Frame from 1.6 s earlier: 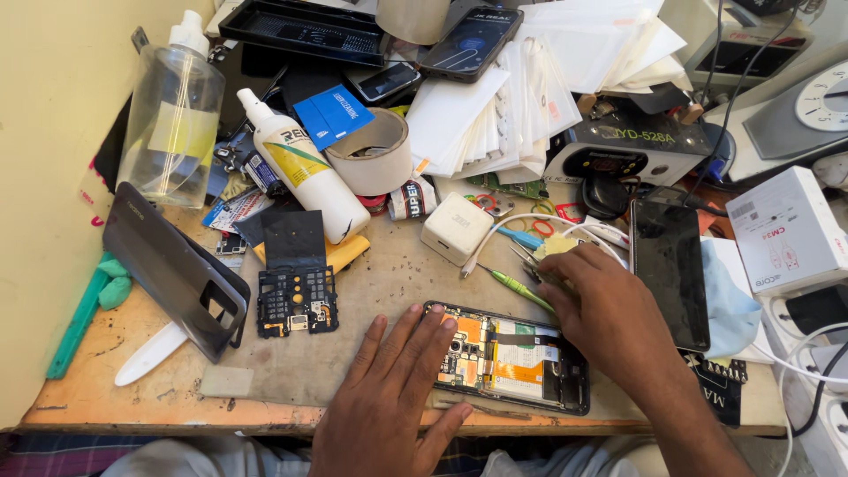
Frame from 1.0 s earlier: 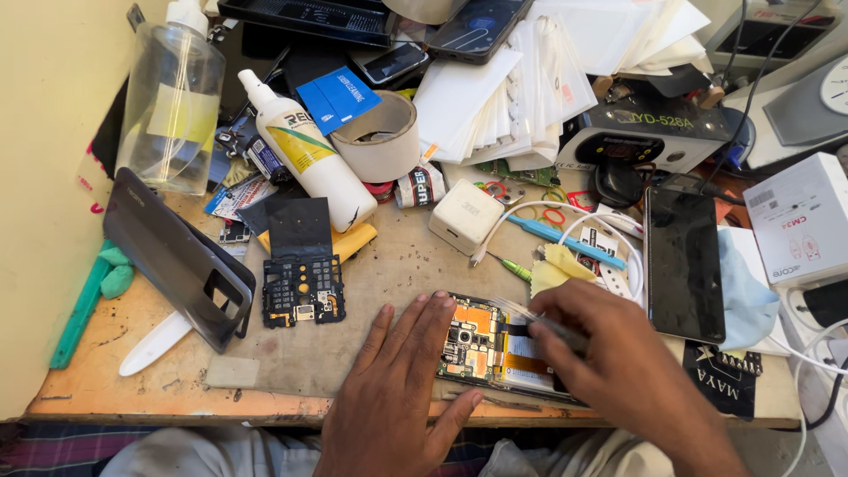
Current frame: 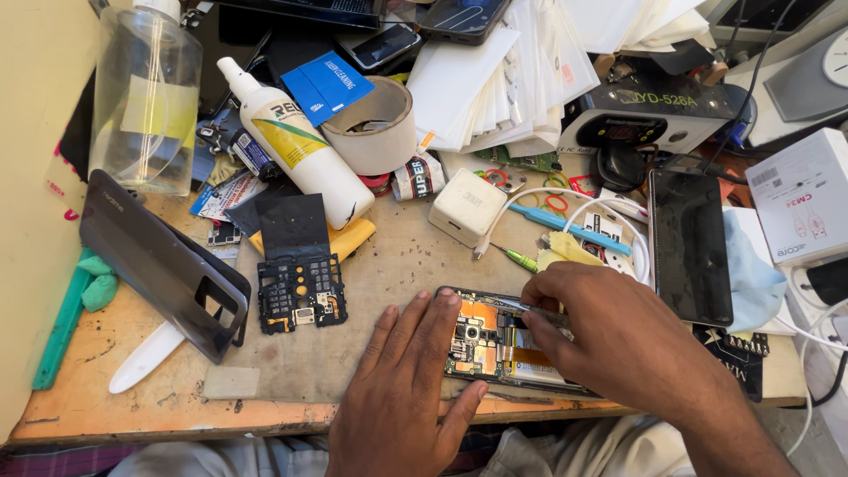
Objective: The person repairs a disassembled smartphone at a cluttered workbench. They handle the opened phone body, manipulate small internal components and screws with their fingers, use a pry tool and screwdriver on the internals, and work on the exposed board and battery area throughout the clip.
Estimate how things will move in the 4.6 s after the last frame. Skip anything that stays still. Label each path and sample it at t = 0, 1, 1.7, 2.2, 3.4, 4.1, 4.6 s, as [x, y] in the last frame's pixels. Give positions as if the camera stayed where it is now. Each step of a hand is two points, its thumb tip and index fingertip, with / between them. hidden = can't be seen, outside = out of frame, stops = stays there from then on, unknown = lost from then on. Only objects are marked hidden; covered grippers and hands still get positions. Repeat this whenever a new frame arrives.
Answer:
metal tweezers: [527, 309] [516, 328] [511, 328] [512, 328] [502, 323] [499, 319] [499, 306]
left hand: [480, 388]/[446, 298] [480, 390]/[443, 300] [478, 391]/[437, 299] [482, 391]/[444, 299] [481, 397]/[457, 325] stops
right hand: [531, 322]/[537, 310] [511, 337]/[521, 323] [511, 340]/[518, 320] [510, 340]/[521, 318] [499, 333]/[507, 312] [494, 328]/[504, 312] [486, 320]/[491, 298]

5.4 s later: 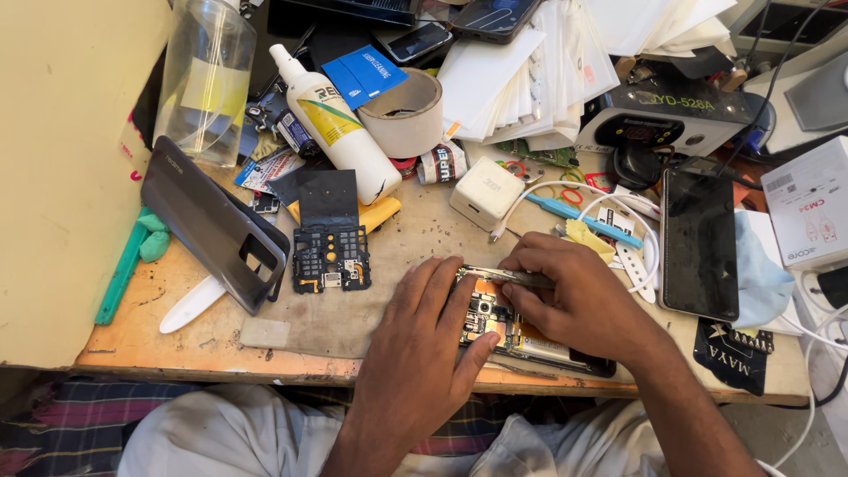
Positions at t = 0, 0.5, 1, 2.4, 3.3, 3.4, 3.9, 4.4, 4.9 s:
metal tweezers: [514, 277] [589, 345] [551, 413] [542, 436] [544, 444] [542, 445] [554, 435] [684, 324] [616, 363]
left hand: [496, 339]/[466, 277] [498, 320]/[470, 270] [472, 300]/[474, 286] [476, 289]/[470, 284] [496, 381]/[493, 360] [494, 379]/[491, 360] [497, 382]/[506, 356] [503, 369]/[496, 347] [503, 371]/[496, 357]
right hand: [505, 293]/[506, 280] [577, 358]/[569, 335] [556, 422]/[538, 360] [535, 435]/[523, 343] [521, 437]/[525, 352] [521, 439]/[521, 353] [541, 446]/[537, 353] [669, 343]/[665, 310] [598, 368]/[604, 341]

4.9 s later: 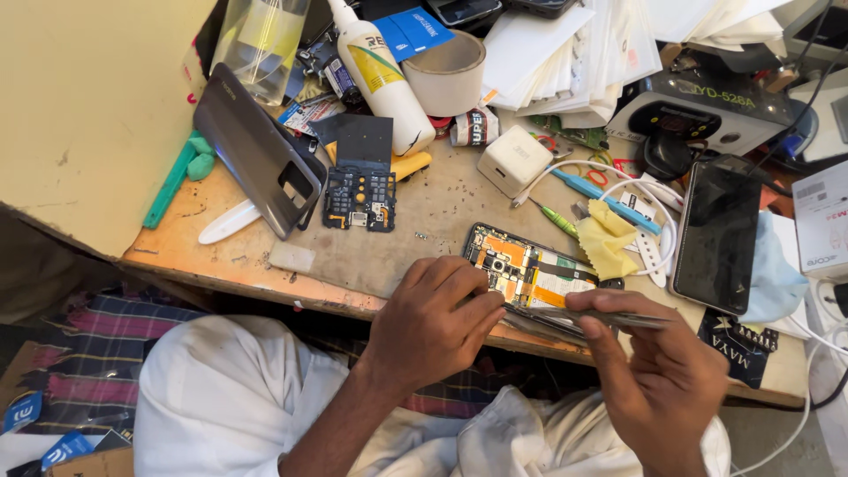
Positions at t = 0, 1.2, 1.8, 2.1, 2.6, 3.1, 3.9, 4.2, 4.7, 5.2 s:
metal tweezers: [607, 317] [588, 317] [603, 317] [586, 324] [582, 317] stops
tiny metal phone bracket: [421, 236] [421, 236] [421, 236] [421, 236] [421, 236] [421, 236] [421, 236] [424, 233] [365, 210] [356, 211]
left hand: [500, 316]/[495, 302] [499, 315]/[497, 303] [497, 315]/[494, 303] [494, 319]/[495, 305] [494, 313]/[495, 300] [496, 315]/[494, 301] [411, 241]/[400, 221] [420, 236]/[414, 229] [363, 223]/[358, 216] [360, 226]/[351, 216]
right hand: [589, 320]/[598, 295] [585, 320]/[591, 296] [595, 321]/[608, 298] [582, 332]/[593, 304] [580, 321]/[590, 296] [578, 320]/[585, 297] [573, 321]/[582, 300] [574, 322]/[584, 303] [573, 311]/[585, 290] [575, 313]/[586, 294]

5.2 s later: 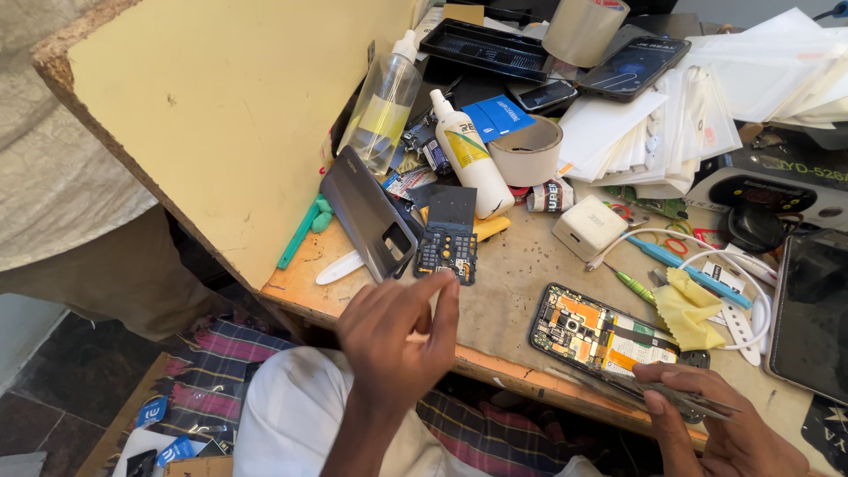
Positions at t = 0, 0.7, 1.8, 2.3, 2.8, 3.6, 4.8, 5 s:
metal tweezers: [665, 391] [669, 396] [658, 340] [642, 331] [635, 331] [636, 331] [626, 326] [627, 326]
tiny metal phone bracket: [454, 272] [484, 290] hidden hidden hidden hidden hidden hidden
left hand: [455, 284]/[449, 276] [480, 301]/[479, 293] [503, 305]/[498, 299] [507, 298]/[505, 286] [541, 305]/[546, 297] [544, 298]/[549, 286] [571, 305]/[571, 291] [570, 301]/[564, 296]
right hand: [659, 386]/[671, 367] [655, 395]/[666, 377] [639, 338]/[648, 321] [626, 332]/[633, 320] [618, 334]/[625, 314] [631, 339]/[631, 321] [625, 332]/[631, 317] [624, 333]/[632, 319]

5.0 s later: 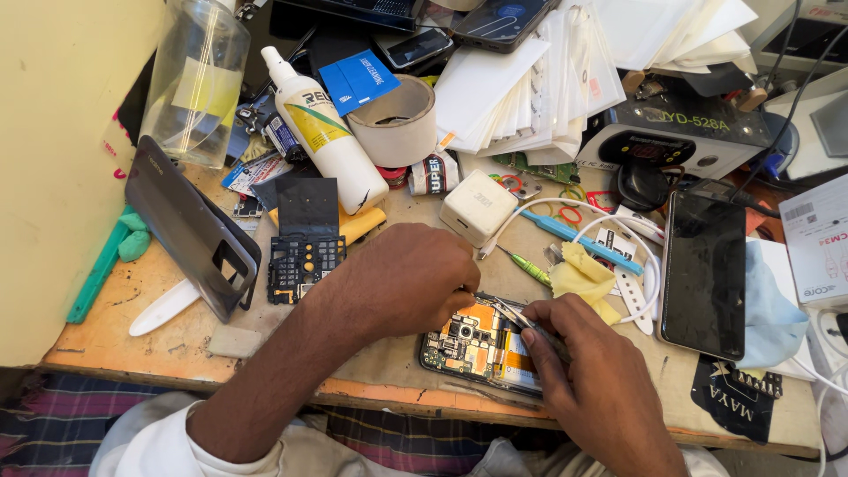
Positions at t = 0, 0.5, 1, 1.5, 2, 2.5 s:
metal tweezers: [527, 323] [574, 319] [545, 362] [514, 448] [528, 460] [500, 456]
left hand: [462, 307]/[457, 300] [429, 303]/[432, 295] [421, 294]/[417, 292] [444, 473]/[464, 389] [462, 461]/[472, 379] [451, 462]/[471, 371]
right hand: [524, 333]/[532, 313] [562, 329]/[561, 306] [536, 379]/[541, 346] [512, 470]/[511, 360] [520, 472]/[548, 366] outside/[510, 363]

